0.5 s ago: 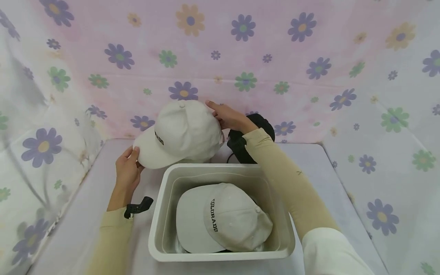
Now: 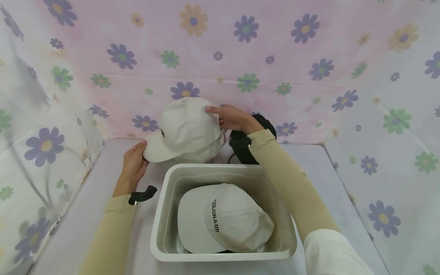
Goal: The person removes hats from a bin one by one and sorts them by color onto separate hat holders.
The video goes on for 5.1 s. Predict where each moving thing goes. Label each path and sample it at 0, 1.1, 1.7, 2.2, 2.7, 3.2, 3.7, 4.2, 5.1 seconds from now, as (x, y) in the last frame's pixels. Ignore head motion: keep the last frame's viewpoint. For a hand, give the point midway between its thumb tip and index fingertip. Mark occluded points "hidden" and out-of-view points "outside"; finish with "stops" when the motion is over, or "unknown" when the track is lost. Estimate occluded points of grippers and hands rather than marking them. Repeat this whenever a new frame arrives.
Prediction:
white baseball cap with lettering: (190, 128) (190, 138) stops
left hand: (142, 140) (157, 152) (154, 156) (159, 158) (157, 162) (145, 170) (124, 150) (172, 134) (240, 165)
right hand: (203, 111) (203, 138) (201, 140) (202, 139) (203, 139) (214, 125) (236, 136) (258, 178) (264, 209)

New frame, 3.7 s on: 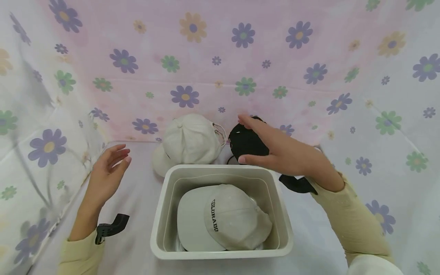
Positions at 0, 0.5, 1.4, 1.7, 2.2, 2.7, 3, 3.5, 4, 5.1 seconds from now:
left hand: (126, 151) (172, 134) (238, 165) (245, 180) (253, 208) (251, 211) (250, 209) (253, 208) (251, 216) (244, 196)
right hand: (234, 136) (255, 177) (261, 207) (263, 216) stops

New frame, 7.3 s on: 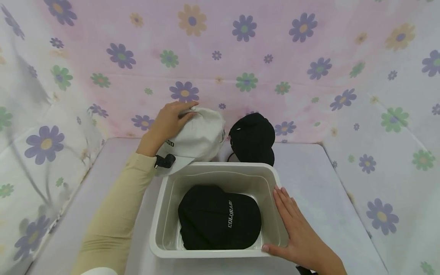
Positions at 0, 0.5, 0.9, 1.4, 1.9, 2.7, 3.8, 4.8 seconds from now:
white baseball cap with lettering: (192, 138) (187, 129) (191, 138) (192, 137) (191, 134) (185, 135) (185, 133) (184, 126)
left hand: (193, 109) (186, 100) (191, 112) (186, 111) (181, 112) (133, 124) (149, 152) (138, 134)
right hand: (262, 217) (262, 216) (262, 216) (262, 216) (262, 216) (258, 217) (199, 107) (209, 113)

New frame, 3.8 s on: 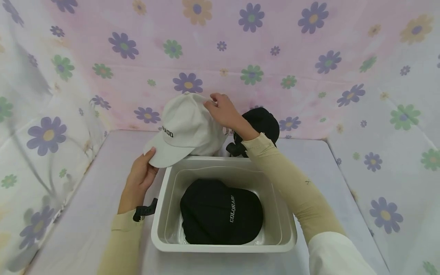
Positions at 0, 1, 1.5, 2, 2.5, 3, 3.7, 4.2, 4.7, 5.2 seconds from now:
white baseball cap with lettering: (188, 128) (187, 120) (186, 114) (189, 117) (190, 131) stops
left hand: (151, 146) (140, 127) (139, 121) (151, 128) (157, 143) (160, 149) (160, 150) stops
right hand: (202, 101) (212, 107) (207, 95) (204, 106) (202, 119) (202, 126) (200, 130) (201, 131) stops

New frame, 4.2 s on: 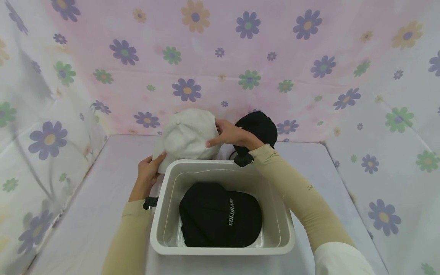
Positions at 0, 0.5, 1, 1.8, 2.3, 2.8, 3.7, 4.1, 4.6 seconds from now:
left hand: (158, 153) (159, 154) (158, 156) (148, 171) (147, 162) (169, 172) (176, 193) stops
right hand: (200, 134) (201, 137) (202, 137) (205, 136) (204, 160) (207, 186) (196, 211) stops

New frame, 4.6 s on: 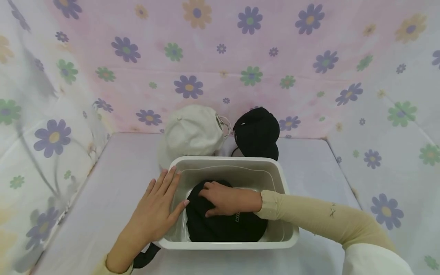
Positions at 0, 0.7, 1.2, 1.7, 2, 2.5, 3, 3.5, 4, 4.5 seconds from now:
black baseball cap with COLORADO lettering: (226, 214) (226, 214) (226, 210) (226, 207) (225, 203) (234, 191) (249, 147) (258, 125) (255, 120) (256, 132)
right hand: (198, 206) (201, 204) (207, 201) (216, 197) (223, 192) (243, 172) (267, 130) (268, 105) (258, 99) (254, 111)

